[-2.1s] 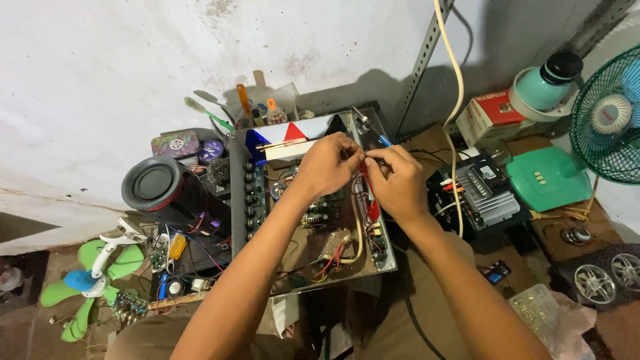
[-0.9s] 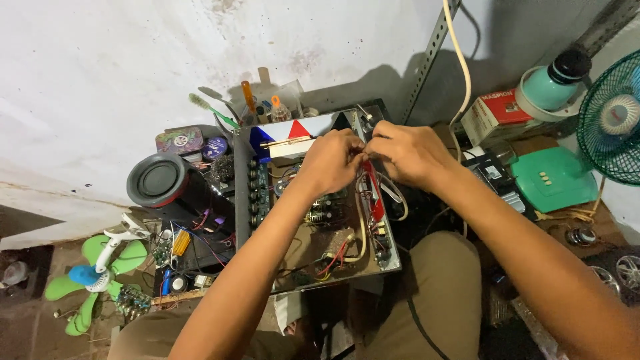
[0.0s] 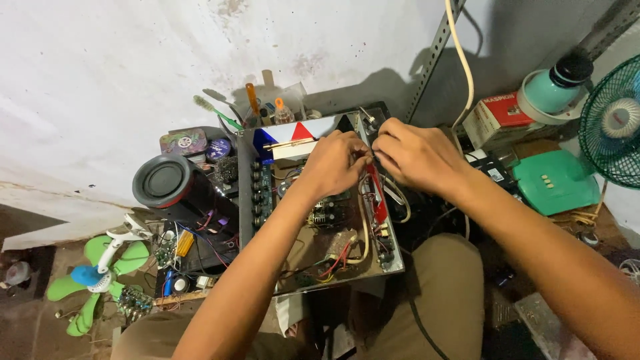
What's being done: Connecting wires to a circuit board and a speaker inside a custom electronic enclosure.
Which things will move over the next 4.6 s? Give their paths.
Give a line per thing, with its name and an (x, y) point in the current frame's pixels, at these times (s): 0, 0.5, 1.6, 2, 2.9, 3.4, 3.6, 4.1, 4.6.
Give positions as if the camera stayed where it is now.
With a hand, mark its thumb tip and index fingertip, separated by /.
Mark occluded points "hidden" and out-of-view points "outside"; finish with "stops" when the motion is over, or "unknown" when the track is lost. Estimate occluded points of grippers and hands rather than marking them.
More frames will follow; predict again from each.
left hand: (363, 161)/(365, 159) (365, 161)/(365, 156) (364, 164)/(364, 158) (363, 165)/(364, 158) (311, 148)/(299, 164) (316, 134)/(305, 164) (318, 131)/(306, 161) (331, 136)/(329, 147) (361, 159)/(365, 144)
right hand: (381, 147)/(388, 150) (375, 154)/(387, 158) (378, 148)/(378, 157) (374, 158)/(381, 158) (381, 167)/(382, 162) stops

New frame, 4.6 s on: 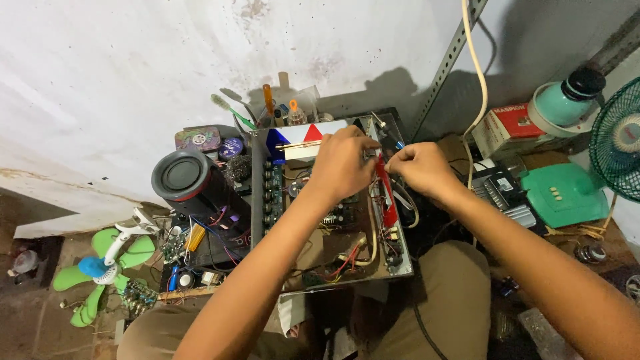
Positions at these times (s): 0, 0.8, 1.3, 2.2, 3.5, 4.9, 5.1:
thin red wire: (382, 160) hidden hidden hidden (363, 175) stops
left hand: (372, 163)/(376, 148) (185, 292)/(181, 277) (158, 322)/(157, 307) (162, 316)/(160, 301) (110, 272)/(122, 279) (135, 193)/(141, 185) (136, 195)/(141, 188)
right hand: (390, 169)/(390, 167) (309, 158)/(310, 155) (275, 136)/(279, 151) (287, 154)/(309, 157) (464, 214)/(465, 211) (433, 233)/(438, 239) (432, 232)/(438, 239)

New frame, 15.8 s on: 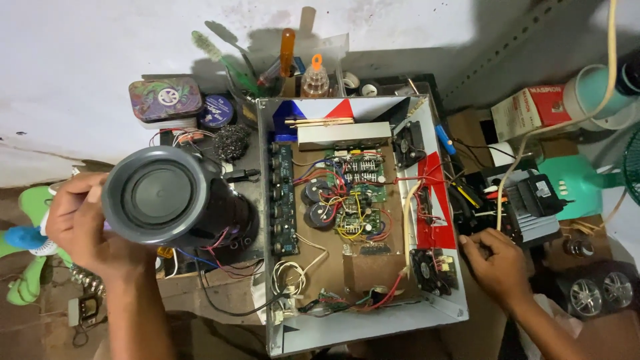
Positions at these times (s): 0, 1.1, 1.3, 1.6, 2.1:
left hand: (97, 200)/(106, 181) (78, 218)/(131, 164) (79, 217)/(124, 151) (85, 234)/(121, 152) (61, 268)/(99, 166)
right hand: (467, 241)/(469, 250) (460, 247)/(464, 253) (462, 247)/(465, 251) (476, 220)/(474, 214) (457, 194)/(453, 189)

